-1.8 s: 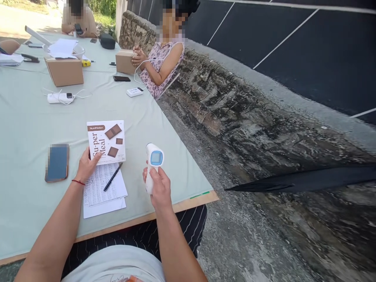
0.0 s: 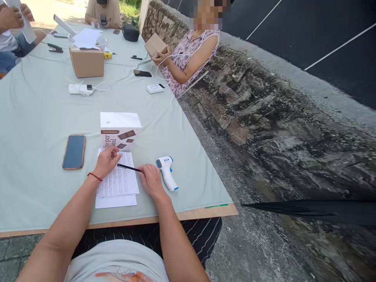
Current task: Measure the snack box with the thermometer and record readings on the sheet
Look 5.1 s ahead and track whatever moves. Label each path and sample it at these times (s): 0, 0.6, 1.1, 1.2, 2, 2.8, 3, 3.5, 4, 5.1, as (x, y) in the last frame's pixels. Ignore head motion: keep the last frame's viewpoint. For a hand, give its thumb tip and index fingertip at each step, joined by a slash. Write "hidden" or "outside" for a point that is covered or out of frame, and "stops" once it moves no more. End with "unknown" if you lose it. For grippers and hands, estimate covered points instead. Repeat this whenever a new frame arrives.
white and blue infrared thermometer: (167, 172) (167, 172) (167, 172) (167, 172) (167, 172) (167, 172) (167, 172) (167, 172) (167, 172) (137, 160)
black pen: (129, 168) (151, 176) (147, 177) (146, 176) (146, 177) (147, 177) (147, 177) (133, 167) (132, 163) (132, 163)
left hand: (120, 154)/(118, 153) (124, 172)/(125, 163) (124, 172)/(125, 163) (124, 172)/(125, 163) (124, 172)/(125, 163) (124, 172)/(125, 163) (124, 172)/(125, 163) (107, 146)/(99, 140) (116, 148)/(105, 133) (114, 144)/(110, 137)
right hand: (141, 172)/(138, 171) (135, 174)/(134, 174) (133, 175)/(132, 176) (133, 175)/(132, 176) (133, 175)/(133, 176) (134, 175)/(133, 176) (135, 175)/(133, 176) (141, 167)/(140, 160) (189, 208)/(191, 202) (135, 165)/(134, 170)

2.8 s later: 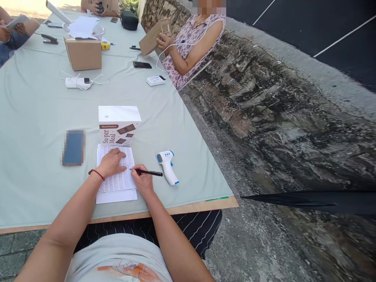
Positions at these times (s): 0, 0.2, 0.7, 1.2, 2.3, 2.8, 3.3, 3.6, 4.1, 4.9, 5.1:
white and blue infrared thermometer: (167, 167) (167, 167) (167, 167) (167, 167) (137, 155) (131, 156) (131, 155) (131, 156) (135, 159) (168, 156) (171, 155)
black pen: (147, 172) (147, 172) (133, 162) (131, 158) stops
left hand: (124, 168)/(125, 158) (124, 168)/(125, 159) (106, 141)/(97, 136) (115, 143)/(103, 129) (112, 140)/(109, 133) stops
right hand: (134, 170)/(133, 171) (134, 170)/(133, 171) (141, 162)/(139, 155) (189, 201)/(191, 195) (134, 160)/(134, 165) (127, 158)/(128, 164) (127, 158)/(127, 165) (126, 159)/(127, 164) (130, 161)/(130, 168) (157, 162)/(159, 162) (161, 160)/(161, 158)

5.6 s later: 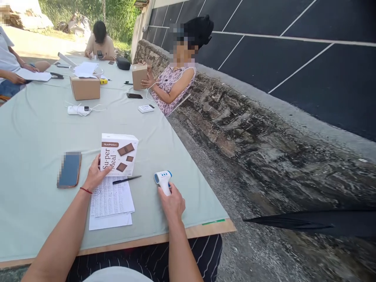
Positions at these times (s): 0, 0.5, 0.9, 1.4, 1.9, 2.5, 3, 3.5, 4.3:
black pen: (126, 179) (126, 179) (126, 183) (150, 179) (148, 197) (141, 196) stops
left hand: (113, 166)/(106, 154) (108, 165)/(96, 151) (108, 167)/(101, 153) (110, 169)/(111, 170) (120, 188)/(119, 180) (122, 191)/(120, 181) stops
right hand: (161, 187)/(167, 183) (140, 184)/(137, 176) (138, 185)/(132, 180) (145, 187)/(146, 187) (134, 193)/(136, 193) (130, 194)/(129, 195) stops

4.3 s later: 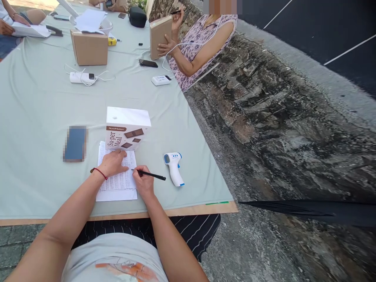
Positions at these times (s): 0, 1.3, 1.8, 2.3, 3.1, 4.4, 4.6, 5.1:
white and brown snack box: (128, 128) hidden (128, 131) (126, 131) (127, 131) (127, 129) (127, 130) (121, 123)
white and blue infrared thermometer: (175, 168) (175, 168) (173, 157) (157, 153) (139, 155) (171, 166) (175, 165) (164, 160)
black pen: (149, 174) (132, 171) stops
right hand: (135, 171)/(135, 171) (142, 169)/(139, 160) (159, 163)/(167, 155) (154, 156)/(150, 162) (137, 156)/(133, 162) (163, 168)/(156, 171) (166, 166)/(158, 169) (161, 167)/(167, 162)

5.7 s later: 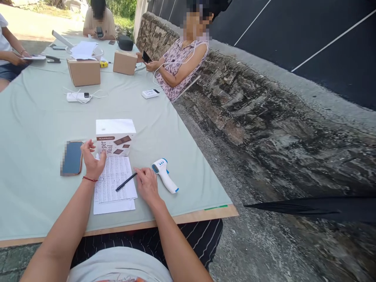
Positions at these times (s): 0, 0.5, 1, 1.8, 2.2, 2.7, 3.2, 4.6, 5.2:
white and brown snack box: (115, 137) (115, 137) (115, 137) (115, 137) (115, 137) (115, 137) (115, 137) hidden (119, 144)
black pen: (127, 181) (145, 177) (144, 184) (140, 184) (140, 184) (141, 185) (140, 184) (127, 180) (122, 184)
left hand: (105, 151)/(91, 140) (121, 172)/(122, 165) (124, 180)/(124, 168) stops
right hand: (140, 175)/(133, 169) (146, 178)/(145, 177) (134, 182)/(135, 182) (132, 183)/(132, 184) (133, 183)/(132, 184) (133, 183)/(133, 184) (134, 183)/(134, 183) (138, 180)/(135, 169) (147, 178)/(149, 169)

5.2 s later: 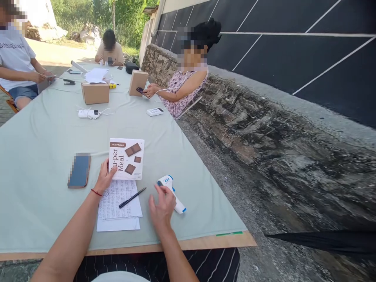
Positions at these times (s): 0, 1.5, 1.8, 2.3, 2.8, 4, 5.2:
white and brown snack box: (126, 158) (127, 157) (126, 157) (126, 156) (126, 157) (120, 151) (122, 149)
white and blue infrared thermometer: (172, 192) (136, 179) (136, 180) (141, 188) (151, 184) (180, 195) (180, 195)
black pen: (132, 197) (132, 197) (132, 197) (132, 197) (132, 197) (133, 196) (157, 201)
left hand: (116, 165)/(114, 159) (119, 165)/(116, 159) (119, 164)/(116, 159) (119, 163)/(116, 158) (120, 167)/(116, 159) (109, 163)/(104, 153) (128, 192)/(127, 182)
right hand: (154, 194)/(155, 185) (133, 183)/(131, 186) (133, 184)/(130, 185) (138, 192)/(135, 192) (148, 189)/(147, 185) (144, 194)/(135, 189) (140, 197)/(140, 198)

